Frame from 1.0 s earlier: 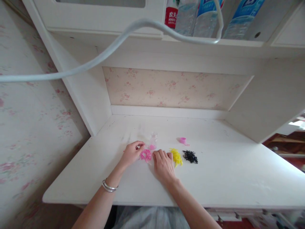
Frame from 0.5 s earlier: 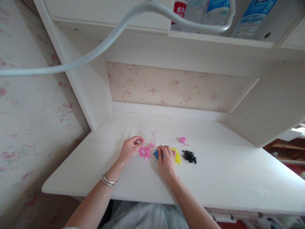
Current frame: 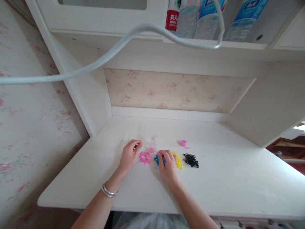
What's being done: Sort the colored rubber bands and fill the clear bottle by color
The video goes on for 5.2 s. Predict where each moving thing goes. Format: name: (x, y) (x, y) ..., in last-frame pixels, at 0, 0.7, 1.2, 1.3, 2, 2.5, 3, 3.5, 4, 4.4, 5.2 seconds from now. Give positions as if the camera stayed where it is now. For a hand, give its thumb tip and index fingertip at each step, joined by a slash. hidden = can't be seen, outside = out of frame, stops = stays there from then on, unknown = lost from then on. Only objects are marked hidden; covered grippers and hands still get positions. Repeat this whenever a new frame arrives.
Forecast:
small pink rubber band: (142, 143) (152, 131) (155, 135) (155, 135) hidden hidden hidden hidden hidden hidden hidden
small pink rubber band: hidden hidden hidden hidden (155, 154) (162, 135) (153, 133) (154, 134) hidden hidden hidden
small pink rubber band: hidden hidden hidden hidden hidden hidden hidden hidden (143, 148) (148, 137) (154, 131)
left hand: (141, 143)/(143, 144) (151, 131)/(153, 131) (155, 134)/(156, 134) (155, 134)/(156, 134) (153, 137)/(154, 135) (147, 137)/(149, 136) (142, 152)/(143, 155) (140, 154)/(141, 157) (142, 148)/(143, 149) (146, 137)/(147, 138) (154, 130)/(154, 132)
right hand: (160, 154)/(157, 154) (159, 154)/(156, 154) (160, 154)/(157, 154) (159, 154)/(156, 154) (158, 155)/(156, 154) (166, 137)/(163, 137) (157, 133)/(155, 134) (158, 134)/(155, 135) (152, 168)/(150, 167) (153, 167)/(152, 171) (159, 166)/(156, 168)

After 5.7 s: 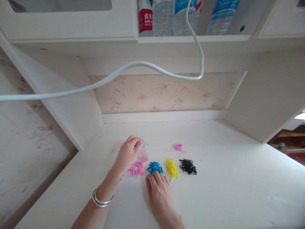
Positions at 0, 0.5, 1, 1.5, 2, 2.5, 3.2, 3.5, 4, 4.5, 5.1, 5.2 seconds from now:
small pink rubber band: hidden (150, 173) (148, 148) (142, 143) hidden hidden hidden hidden hidden hidden hidden hidden
small pink rubber band: hidden hidden hidden hidden hidden (135, 161) (134, 157) (133, 155) (131, 156) (133, 145) (142, 142) (143, 142)
left hand: (140, 141)/(143, 142) (127, 162)/(131, 161) (126, 170)/(128, 175) (129, 166)/(131, 170) (131, 163)/(133, 165) (133, 160)/(136, 160) (132, 161)/(136, 158) (132, 160)/(135, 154) (130, 159)/(133, 156) (131, 144)/(132, 143) (141, 141)/(144, 141) (141, 141)/(144, 142)
right hand: (149, 180)/(147, 182) (152, 175)/(150, 175) (150, 150)/(148, 150) (145, 144)/(143, 143) (142, 166)/(141, 165) (139, 179)/(139, 179) (141, 175)/(139, 177) stops

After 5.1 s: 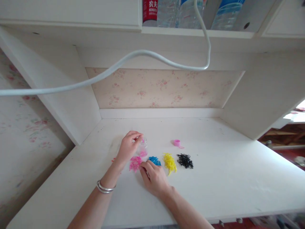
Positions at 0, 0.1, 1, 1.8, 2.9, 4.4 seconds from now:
left hand: (142, 135)/(144, 136) (142, 135)/(144, 137) (136, 160)/(137, 160) (136, 165)/(138, 168) (135, 159)/(138, 160) (134, 162)/(141, 162)
right hand: (143, 168)/(140, 168) (143, 168)/(140, 168) (145, 165)/(142, 166) (147, 165)/(144, 165) (147, 164)/(144, 164) (148, 163)/(147, 163)

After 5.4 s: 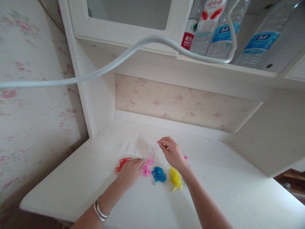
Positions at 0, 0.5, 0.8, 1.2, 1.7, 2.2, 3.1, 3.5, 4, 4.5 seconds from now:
small pink rubber band: hidden hidden (142, 158) (141, 152) (157, 141) (156, 144) hidden hidden hidden hidden
small pink rubber band: hidden hidden hidden hidden hidden (152, 168) (153, 152) (154, 145) (154, 143) hidden
small pink rubber band: hidden hidden hidden hidden hidden hidden hidden hidden (137, 165) (142, 154)
left hand: (143, 165)/(146, 164) (141, 158)/(142, 161) (140, 157)/(142, 160) (141, 151)/(142, 152) (157, 141)/(158, 142) (154, 144)/(157, 144) (139, 170)/(139, 173) (133, 174)/(135, 178) (135, 166)/(137, 170) (142, 153)/(143, 159)
right hand: (161, 144)/(157, 144) (156, 144)/(152, 144) (159, 153)/(154, 152) (152, 174)/(150, 176) (152, 173)/(150, 177) (155, 171)/(150, 170) unknown

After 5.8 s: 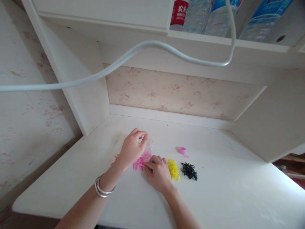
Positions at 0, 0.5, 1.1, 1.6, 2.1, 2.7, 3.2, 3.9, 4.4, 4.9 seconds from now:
small pink rubber band: hidden (148, 158) (145, 161) (146, 157) (140, 151) (141, 143) (148, 136) (149, 139) hidden hidden
small pink rubber band: hidden hidden hidden hidden hidden hidden hidden hidden (146, 160) (150, 156)
left hand: (146, 136)/(148, 137) (138, 153)/(141, 153) (146, 163)/(146, 167) (144, 158)/(145, 162) (139, 152)/(141, 156) (139, 144)/(142, 145) (147, 136)/(150, 136) (147, 139)/(150, 140) (140, 144)/(143, 142) (144, 166)/(143, 168)
right hand: (146, 166)/(144, 169) (151, 160)/(149, 160) (149, 162)/(147, 162) (150, 160)/(149, 157) (150, 162)/(147, 161) (149, 164)/(148, 167) (148, 164)/(147, 166) (148, 163)/(146, 165) (149, 162)/(145, 162) (152, 157)/(150, 156)

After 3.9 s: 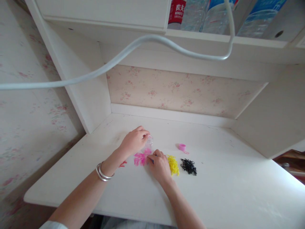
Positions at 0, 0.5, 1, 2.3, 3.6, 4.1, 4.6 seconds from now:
small pink rubber band: hidden (147, 156) (151, 151) (153, 136) hidden hidden hidden
small pink rubber band: hidden hidden hidden hidden (140, 150) (140, 147) (147, 132)
left hand: (148, 135)/(151, 136) (140, 140)/(144, 138) (144, 161)/(144, 164) (141, 159)/(142, 162) (139, 152)/(140, 150) (139, 149)/(140, 148) (146, 135)/(147, 129)
right hand: (149, 158)/(147, 160) (150, 157)/(146, 158) (152, 152)/(150, 152) (155, 138)/(153, 137) (148, 165)/(147, 168) (148, 162)/(146, 164) (149, 161)/(147, 161)

